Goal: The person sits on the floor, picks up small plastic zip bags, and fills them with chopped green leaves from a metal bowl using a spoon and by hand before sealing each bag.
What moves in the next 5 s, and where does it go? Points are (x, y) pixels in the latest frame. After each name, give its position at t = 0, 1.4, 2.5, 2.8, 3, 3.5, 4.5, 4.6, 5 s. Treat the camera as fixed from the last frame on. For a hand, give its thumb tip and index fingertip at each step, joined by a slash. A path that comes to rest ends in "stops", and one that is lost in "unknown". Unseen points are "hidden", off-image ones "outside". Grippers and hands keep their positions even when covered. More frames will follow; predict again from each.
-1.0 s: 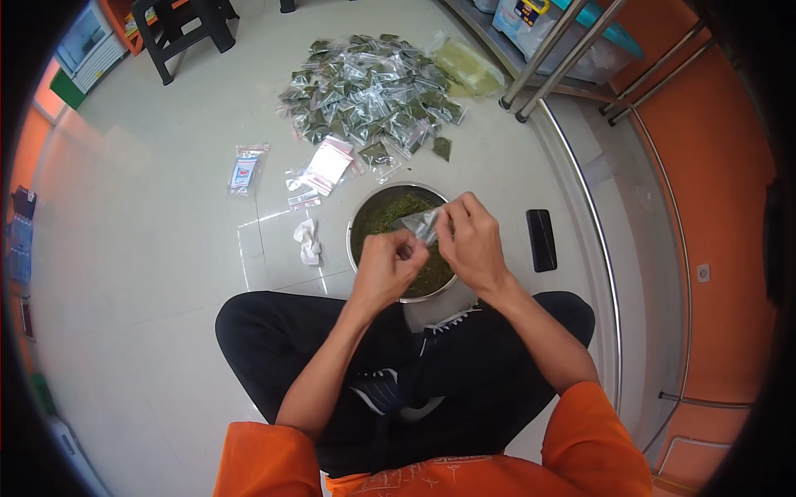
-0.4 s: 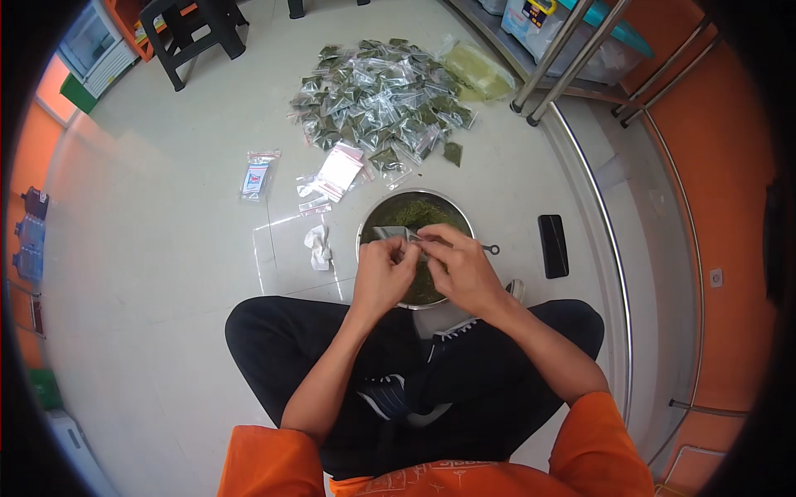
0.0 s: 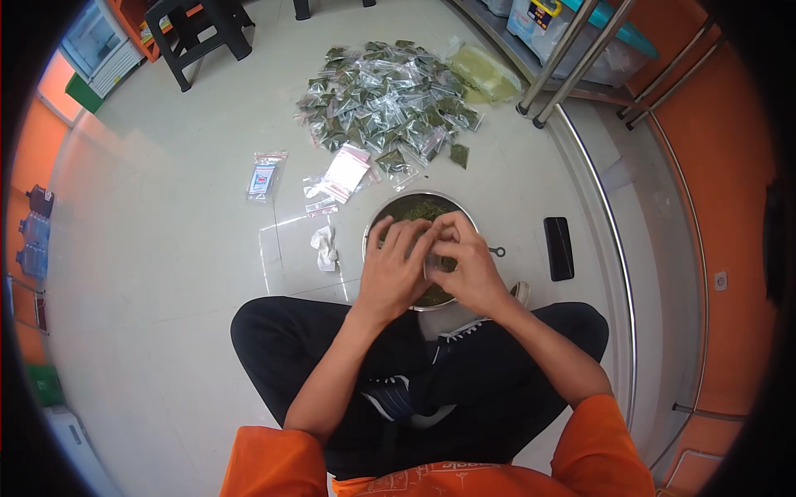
small clear plastic zip bag: (430, 260) (366, 230) (355, 226) (354, 224) (358, 225) (392, 229) (379, 218) (375, 214) (422, 230)
black long-handled spoon: (490, 250) (445, 208) (466, 222) (465, 222) (465, 225) (463, 216) (433, 211) (439, 207) (426, 262)
left hand: (429, 272)/(434, 230) (391, 233)/(373, 238) (379, 223)/(366, 231) (379, 221)/(363, 232) (383, 224)/(359, 229) (407, 240)/(389, 218) (411, 224)/(387, 210) (402, 216)/(386, 208) (421, 227)/(420, 217)
right hand: (428, 267)/(427, 255) (474, 226)/(461, 214) (480, 223)/(482, 229) (478, 224)/(480, 230) (476, 224)/(479, 230) (476, 216)/(480, 221) (475, 213)/(474, 210) (476, 213)/(474, 208) (438, 221)/(436, 216)

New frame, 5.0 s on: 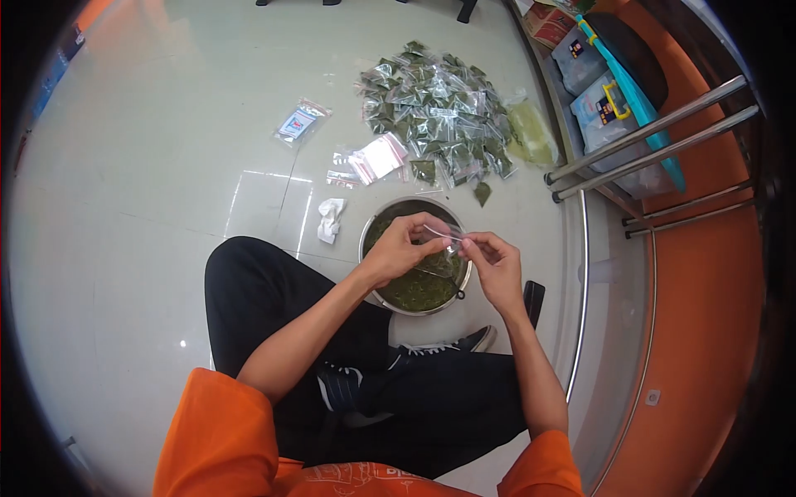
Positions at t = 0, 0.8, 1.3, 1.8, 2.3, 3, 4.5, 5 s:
small clear plastic zip bag: (445, 245) (444, 247) (449, 249) (453, 249) (452, 247) (449, 251) (473, 158) hidden
left hand: (449, 242)/(449, 233) (448, 243)/(448, 241) (449, 247)/(451, 239) (445, 240)/(448, 233) (441, 237)/(441, 233) (448, 249)/(447, 242) (416, 188)/(408, 158) (384, 161)/(388, 160)
right hand: (464, 243)/(461, 238) (463, 246)/(464, 245) (465, 249)/(468, 250) (467, 252)/(469, 251) (470, 248)/(473, 249) (465, 256)/(468, 254) (500, 167)/(493, 167) (518, 296)/(550, 293)

